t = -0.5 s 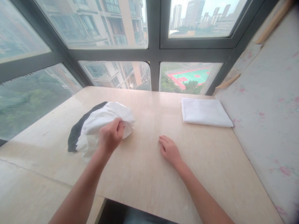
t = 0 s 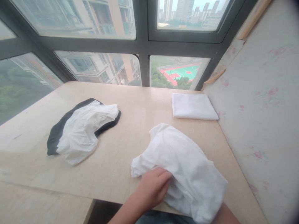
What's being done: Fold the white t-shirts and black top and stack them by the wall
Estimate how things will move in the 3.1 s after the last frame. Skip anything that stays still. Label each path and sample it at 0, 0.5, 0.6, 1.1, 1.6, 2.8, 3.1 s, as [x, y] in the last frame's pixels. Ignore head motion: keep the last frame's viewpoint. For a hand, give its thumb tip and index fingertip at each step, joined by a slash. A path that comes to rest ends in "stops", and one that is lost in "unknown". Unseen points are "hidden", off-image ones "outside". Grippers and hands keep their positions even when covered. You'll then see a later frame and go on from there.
white t-shirt with cartoon mouse print: [181, 167] [180, 177] [178, 178] [172, 191] [164, 185] [168, 181] [168, 183]
left hand: [167, 182]/[172, 181] [136, 163]/[141, 159] [137, 160]/[142, 157] [141, 155]/[149, 148] [131, 165]/[128, 157] [136, 156]/[136, 155] [128, 154]/[127, 146]

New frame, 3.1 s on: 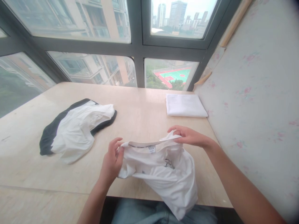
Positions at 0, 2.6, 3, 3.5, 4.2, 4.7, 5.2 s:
white t-shirt with cartoon mouse print: [163, 173] [145, 127] [145, 127] [145, 133] [146, 119] [147, 123] [146, 129]
left hand: [125, 148]/[123, 141] [118, 81]/[114, 79] [113, 126]/[114, 121] unknown
right hand: [174, 140]/[168, 133] [172, 76]/[170, 73] [182, 109]/[180, 107] [194, 164]/[193, 161] [209, 126]/[206, 121] [204, 132]/[201, 132] [209, 135]/[207, 135]

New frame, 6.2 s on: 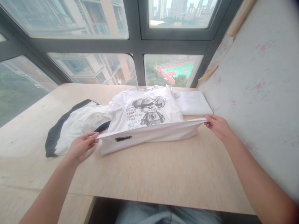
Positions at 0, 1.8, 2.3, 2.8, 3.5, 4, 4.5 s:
white t-shirt with cartoon mouse print: [148, 121] hidden hidden [154, 138] [153, 128] [153, 127] [155, 130]

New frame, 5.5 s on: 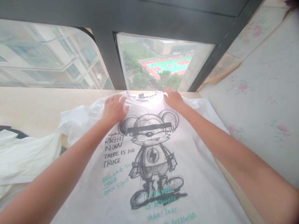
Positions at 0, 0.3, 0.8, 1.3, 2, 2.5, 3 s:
left hand: [127, 106]/[125, 99] [119, 127]/[114, 117] [79, 133]/[74, 127] [184, 150]/[185, 139] [212, 151]/[215, 139] [171, 111]/[168, 119] [181, 96]/[177, 92]
right hand: [163, 96]/[160, 94] [144, 135]/[142, 126] [148, 142]/[144, 131] [204, 106]/[203, 107] [209, 91]/[206, 92] [197, 130]/[188, 114] [205, 127]/[201, 124]

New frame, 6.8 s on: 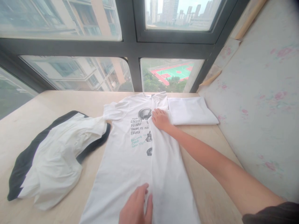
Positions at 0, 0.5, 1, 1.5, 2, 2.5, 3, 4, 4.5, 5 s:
white t-shirt with cartoon mouse print: [144, 152] [145, 142] [145, 141] [146, 142] [146, 141] [144, 142] [144, 146] [143, 144] [145, 144] [147, 144]
right hand: [154, 116]/[153, 112] [158, 100]/[156, 98] [155, 95]/[155, 95] [164, 93]/[163, 94] [158, 98]/[157, 95] [154, 108]/[153, 103] [154, 157]/[148, 151] [108, 105]/[106, 106] [142, 107]/[139, 108] [124, 105]/[126, 102]

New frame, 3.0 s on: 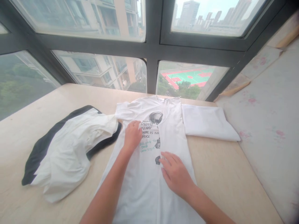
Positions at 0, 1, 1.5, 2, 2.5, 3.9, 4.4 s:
white t-shirt with cartoon mouse print: [153, 152] [152, 149] [154, 150] [156, 150] [156, 149] [166, 158] [166, 158]
left hand: [140, 128]/[141, 122] [126, 131]/[128, 126] [127, 131]/[129, 126] [130, 132]/[131, 125] [130, 124]/[130, 127] unknown
right hand: [164, 166]/[157, 159] [121, 103]/[118, 104] [154, 110]/[151, 111] [136, 105]/[138, 102] [139, 101]/[140, 104] [155, 106]/[156, 101] [159, 110]/[158, 105]

